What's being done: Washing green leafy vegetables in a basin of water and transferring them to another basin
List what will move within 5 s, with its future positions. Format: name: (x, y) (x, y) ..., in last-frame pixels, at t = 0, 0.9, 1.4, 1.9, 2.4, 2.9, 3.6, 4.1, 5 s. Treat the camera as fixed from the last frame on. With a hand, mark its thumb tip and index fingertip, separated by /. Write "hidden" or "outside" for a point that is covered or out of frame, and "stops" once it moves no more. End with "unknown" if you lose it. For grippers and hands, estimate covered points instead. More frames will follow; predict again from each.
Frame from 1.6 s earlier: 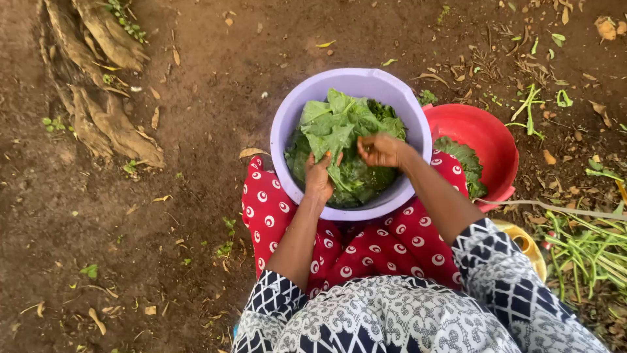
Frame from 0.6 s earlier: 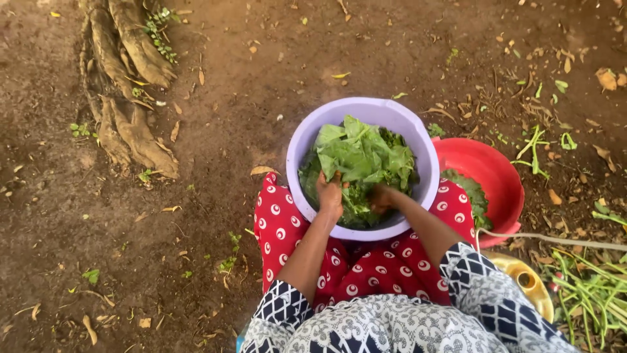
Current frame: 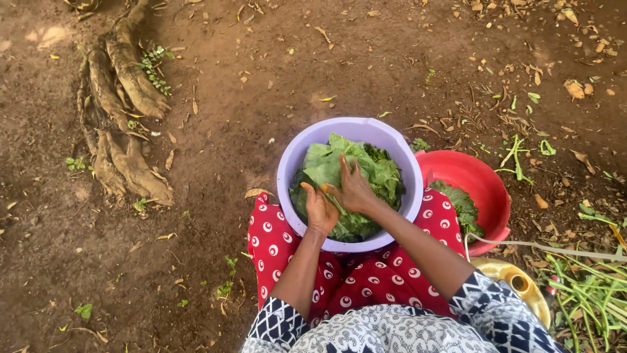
green vegetable leaf: (331, 196) (345, 191) (466, 114) hidden hidden hidden hidden hidden hidden
green vegetable leaf: hidden hidden hidden hidden hidden (352, 179) (353, 178) (360, 172) (357, 210)
left hand: (300, 184)/(322, 178) (307, 183)/(316, 177) (310, 183)/(319, 178) (308, 182)/(317, 178) (308, 182)/(318, 176) (316, 178)/(322, 174) (341, 184)/(339, 173) (321, 177)/(315, 171) (348, 184)/(343, 172)
right hand: (321, 186)/(341, 153) (349, 190)/(346, 184) (473, 135)/(480, 112) (374, 186)/(376, 184) (339, 223)/(341, 219) (368, 169)/(364, 163) (362, 182)/(351, 159) (375, 168)/(378, 168) (359, 231)/(349, 219)

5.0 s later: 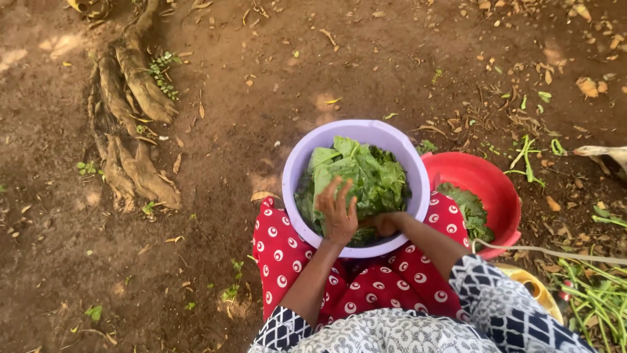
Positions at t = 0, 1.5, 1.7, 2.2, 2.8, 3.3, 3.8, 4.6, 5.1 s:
green vegetable leaf: (364, 216) (350, 195) (347, 200) (357, 195) (338, 191) (342, 186) (354, 203) (354, 214) (357, 220)
left hand: (355, 193)/(350, 181) (340, 185)/(335, 180) (343, 187)/(338, 183) (340, 186)/(336, 184) (343, 190)/(329, 174) (340, 191)/(330, 183) (342, 190)/(332, 181) (327, 185)/(328, 178) (337, 184)/(339, 176)
right hand: (367, 237)/(356, 225) (359, 188)/(354, 189) (357, 187)/(355, 182) (370, 178)/(361, 169) (349, 199)/(345, 184) (364, 192)/(360, 183) (359, 194)/(360, 187) (352, 231)/(352, 224) (358, 232)/(354, 228)

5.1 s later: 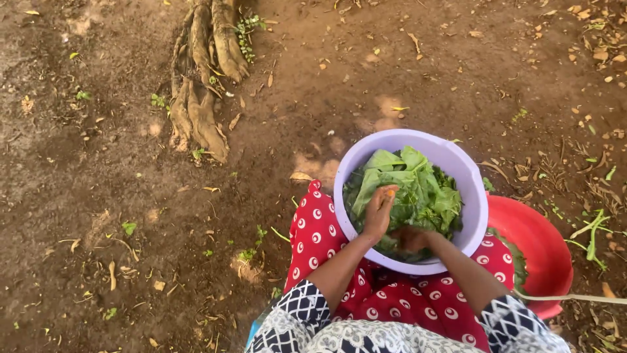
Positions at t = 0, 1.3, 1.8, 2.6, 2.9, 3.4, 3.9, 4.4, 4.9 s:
green vegetable leaf: (394, 233) (391, 214) (389, 217) (397, 210) (402, 214) (400, 232) (412, 218) (517, 204) hidden
left hand: (393, 192)/(396, 185) (391, 196)/(377, 183) (378, 191)/(376, 186) (406, 213)/(406, 205) (420, 229)/(390, 185) (402, 246)/(404, 195) (407, 207)/(403, 193) (393, 199)/(401, 197) (383, 193)/(392, 192)
right hand: (391, 245)/(388, 240) (402, 234)/(400, 239) (393, 188)/(389, 197) (393, 206)/(389, 194) (400, 211)/(396, 205) (397, 235)/(400, 234) (417, 210)/(413, 205) (533, 205)/(534, 195) (419, 223)/(423, 221)

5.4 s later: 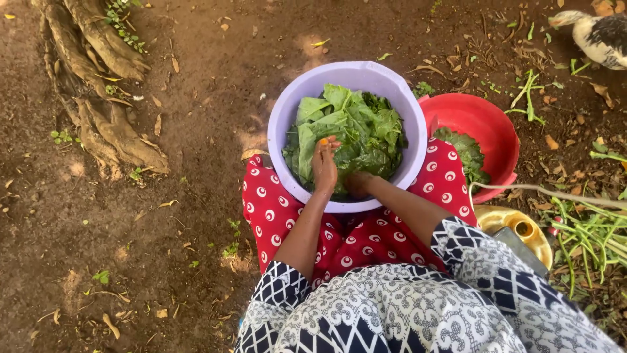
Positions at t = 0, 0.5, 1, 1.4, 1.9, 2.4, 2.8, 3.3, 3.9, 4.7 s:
broad green vegetable leaf: hidden (360, 157) (363, 126) (354, 130) (351, 127) (344, 126) (349, 125) (358, 119) (359, 133) (353, 159)
left hand: (324, 140)/(335, 134) (324, 139)/(336, 134) (354, 147)/(347, 137) (337, 141)/(337, 139) (333, 142)/(335, 135) (327, 140)/(324, 135) (343, 142)/(342, 136) (352, 143)/(337, 131) (326, 137)/(323, 128) (332, 139)/(332, 136)
right hand: (345, 192)/(349, 188) (360, 156)/(356, 151) (372, 112)/(369, 116) (370, 110)/(375, 108) (350, 121)/(357, 101) (370, 101)/(378, 86) (343, 130)/(351, 101) (378, 101)/(373, 89) (373, 111)/(372, 102) (347, 132)/(352, 118)

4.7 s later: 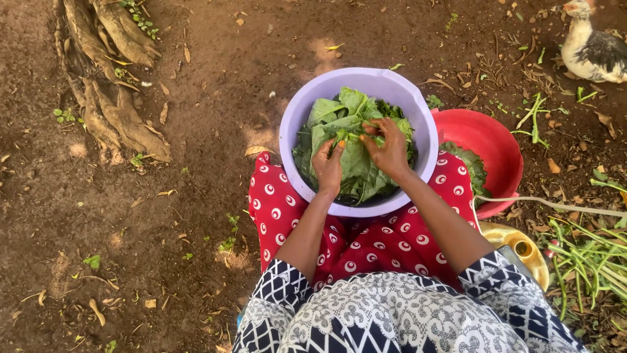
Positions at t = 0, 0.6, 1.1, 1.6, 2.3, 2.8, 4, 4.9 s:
broad green vegetable leaf: (361, 164) (360, 168) (369, 165) (370, 163) (363, 162) (356, 157) (361, 163) (352, 147)
left hand: (341, 143)/(341, 139) (347, 143)/(349, 141) (341, 143)/(342, 140) (341, 143)/(342, 140) (347, 144)/(344, 143) (347, 147)/(345, 146) (341, 147)/(341, 139) (345, 151)/(331, 130)
right hand: (357, 137)/(364, 124) (355, 137)/(352, 135) (412, 76)/(423, 86) (400, 118)/(394, 116) (359, 143)/(361, 130) (359, 156)/(362, 150) (364, 124)/(367, 127) (361, 148)/(361, 137)

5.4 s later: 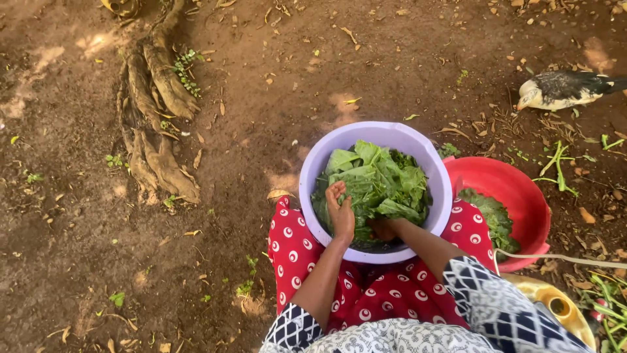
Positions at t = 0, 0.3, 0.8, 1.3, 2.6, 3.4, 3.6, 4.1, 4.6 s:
broad green vegetable leaf: (386, 214) (388, 213) (375, 224) (378, 216) (385, 199) (511, 146) (480, 192) (493, 214) (493, 214)
left hand: (347, 200)/(341, 185) (350, 201)/(343, 186) (358, 193)/(357, 183) (362, 193)/(361, 194) (352, 195)/(358, 187) (385, 244)/(385, 220) (379, 252)/(380, 239) (369, 253)/(367, 245) (360, 243)/(359, 238)
right hand: (367, 237)/(366, 225) (370, 231)/(369, 228) (365, 223)/(371, 220) (374, 215)/(372, 200) (385, 198)/(379, 197) (500, 175)/(520, 163) (484, 185)/(508, 168) (387, 239)/(388, 237) (371, 231)/(370, 229)

